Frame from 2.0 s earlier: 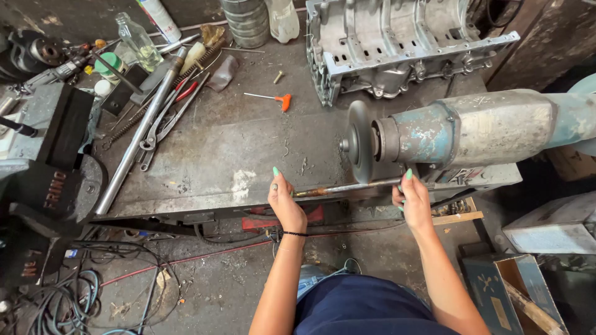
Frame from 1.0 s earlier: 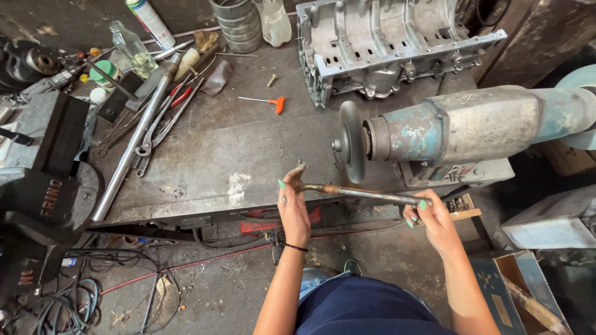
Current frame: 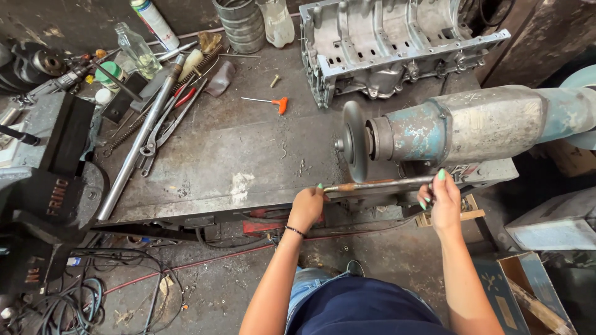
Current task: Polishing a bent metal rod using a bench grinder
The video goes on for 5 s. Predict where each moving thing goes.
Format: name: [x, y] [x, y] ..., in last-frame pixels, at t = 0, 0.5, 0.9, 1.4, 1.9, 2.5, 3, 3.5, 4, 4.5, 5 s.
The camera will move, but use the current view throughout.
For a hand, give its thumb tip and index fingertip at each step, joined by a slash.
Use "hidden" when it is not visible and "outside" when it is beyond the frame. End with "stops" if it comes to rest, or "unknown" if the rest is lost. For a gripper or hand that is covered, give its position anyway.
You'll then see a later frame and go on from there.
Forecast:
bent metal rod: [377, 184] [379, 182] [374, 183] [362, 186] [354, 189] [346, 193] [379, 188] [377, 181] [362, 182] [348, 187] [351, 187]
left hand: [324, 187]/[325, 199] [322, 189]/[323, 198] [320, 191]/[319, 198] [311, 196]/[313, 203] [303, 201]/[306, 209] [287, 194]/[292, 197] [318, 188]/[325, 200] [316, 185]/[321, 203] [303, 188]/[310, 206] [290, 195]/[298, 208] [292, 193]/[298, 207]
right hand: [442, 172]/[430, 186] [443, 164]/[434, 181] [438, 165]/[428, 181] [423, 167]/[415, 184] [410, 169]/[404, 186] [406, 189]/[398, 195] [442, 179]/[427, 187] [442, 168]/[426, 182] [422, 168]/[410, 184] [405, 171]/[395, 187] [409, 175]/[399, 190]

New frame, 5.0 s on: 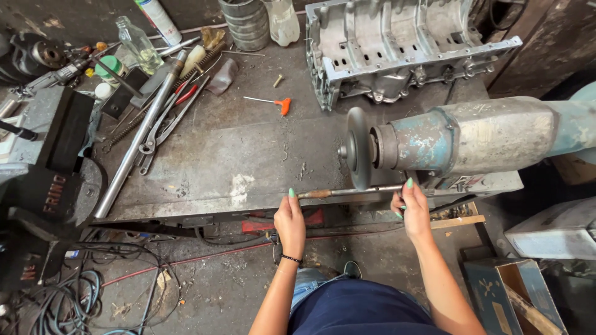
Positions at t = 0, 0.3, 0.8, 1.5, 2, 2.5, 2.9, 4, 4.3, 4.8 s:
bent metal rod: [351, 191] [361, 191] [368, 198] [383, 191] [367, 191] [399, 197] [406, 192] [396, 184] [392, 186] [390, 188]
left hand: [291, 195]/[297, 210] [299, 193]/[305, 209] [315, 191]/[316, 202] [325, 186]/[325, 201] [310, 190]/[313, 200] [333, 206]/[341, 208] [337, 189]/[345, 203] [326, 187]/[335, 203] [320, 191]/[329, 207] [320, 192]/[329, 206]
right hand: [411, 181]/[399, 196] [424, 183]/[412, 197] [422, 199]/[415, 198] [447, 184]/[431, 186] [429, 179]/[413, 184] [464, 186]/[449, 204] [478, 191]/[459, 207] [469, 172]/[451, 193] [463, 174]/[445, 196] [463, 175]/[444, 197]

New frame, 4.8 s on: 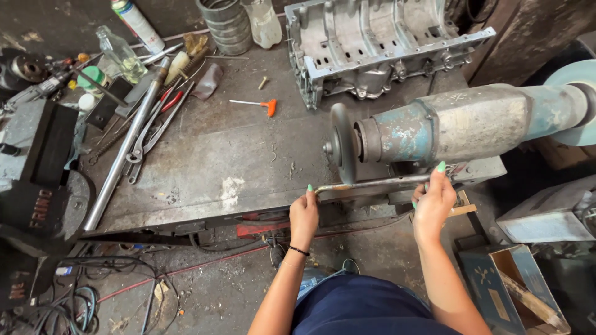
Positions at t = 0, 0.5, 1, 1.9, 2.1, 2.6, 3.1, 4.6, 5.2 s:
bent metal rod: [376, 182] [389, 181] [387, 183] [387, 185] [395, 187] [385, 186] [374, 187] [372, 188] [369, 214]
left hand: [309, 190]/[319, 204] [320, 188]/[328, 203] [318, 190]/[326, 202] [319, 191]/[328, 200] [326, 192]/[333, 203] [316, 195]/[326, 206] [309, 196]/[320, 204] [307, 198]/[315, 191] [297, 217]/[304, 218]
right hand: [444, 165]/[428, 187] [462, 167]/[443, 188] [461, 169]/[442, 191] [456, 177]/[439, 191] [468, 179]/[450, 193] [456, 177]/[439, 191] [443, 173]/[427, 188] [440, 174]/[426, 185] [433, 193]/[422, 193]

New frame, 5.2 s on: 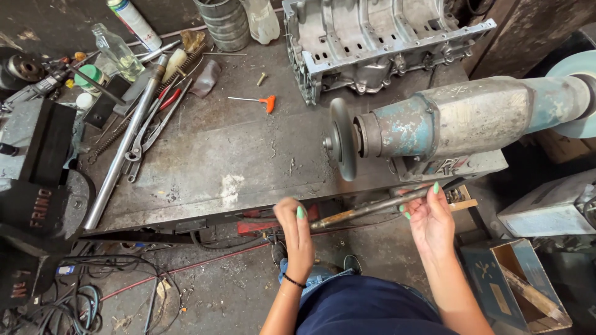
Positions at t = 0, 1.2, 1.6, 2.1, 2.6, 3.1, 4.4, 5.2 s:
bent metal rod: [369, 208] [388, 179] [385, 178] [375, 179] [372, 187] [383, 183] [366, 180] [376, 181]
left hand: [297, 212]/[304, 214] [327, 171]/[335, 180] [325, 173]/[330, 180] [318, 176]/[323, 184] [307, 164]/[313, 175] [318, 161]/[322, 172] [300, 162]/[306, 172] [306, 159]/[315, 169]
right hand: [433, 187]/[422, 187] [457, 166]/[449, 175] [452, 163]/[445, 171] [441, 160]/[433, 170] [436, 174]/[426, 178] [447, 170]/[436, 176] [431, 161]/[421, 169] [441, 164]/[432, 169]

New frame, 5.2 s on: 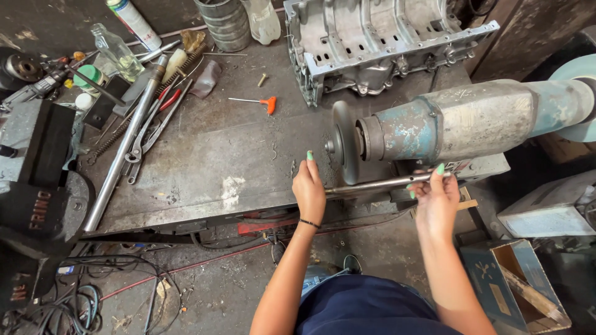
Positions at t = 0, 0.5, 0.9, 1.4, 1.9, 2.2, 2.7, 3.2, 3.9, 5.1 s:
bent metal rod: [378, 183] [387, 199] [384, 194] [389, 182] [400, 174] [400, 172] [386, 175] [381, 176] [393, 169] [390, 212]
left hand: [308, 161]/[316, 171] [286, 200]/[322, 194] [317, 194]/[320, 198] [320, 188]/[310, 202] [315, 171]/[314, 191] [311, 172]/[315, 191] [305, 178]/[308, 193] [299, 181]/[304, 197] [311, 171]/[314, 186] [314, 216]/[327, 235]
right hand: [444, 166]/[434, 171] [455, 187]/[449, 186] [439, 185]/[436, 182] [449, 171]/[444, 169] [461, 158]/[461, 158] [463, 151]/[458, 153] [443, 150]/[440, 153] [433, 151]/[431, 153] [447, 144]/[446, 147] [450, 212]/[448, 208]

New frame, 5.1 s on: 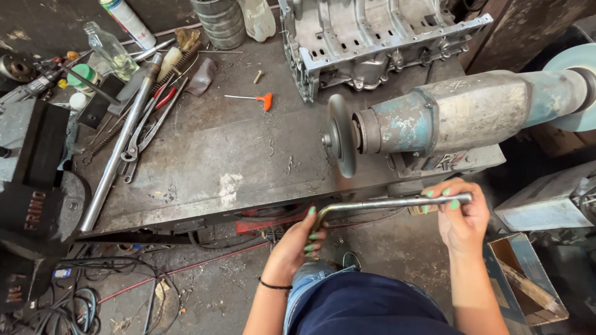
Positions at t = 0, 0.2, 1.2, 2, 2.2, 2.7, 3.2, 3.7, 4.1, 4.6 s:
bent metal rod: [389, 202] [383, 189] [370, 172] [377, 202] [384, 207] [363, 195] [384, 179] [380, 176] [378, 175] [358, 179]
left hand: [314, 209]/[326, 227] [319, 203]/[322, 212] [313, 190]/[312, 200] [318, 220]/[320, 210] [324, 224]/[327, 215] [302, 189]/[313, 209] [322, 175]/[328, 192] [318, 175]/[324, 191] [316, 175]/[324, 192] [285, 172]/[299, 190]
right hand: [449, 200]/[447, 196] [446, 179]/[440, 175] [426, 146]/[417, 150] [445, 206]/[433, 200] [449, 206]/[442, 200] [423, 178]/[408, 182] [448, 166]/[432, 171] [442, 158]/[426, 166] [441, 157]/[425, 165] [430, 162]/[409, 165]

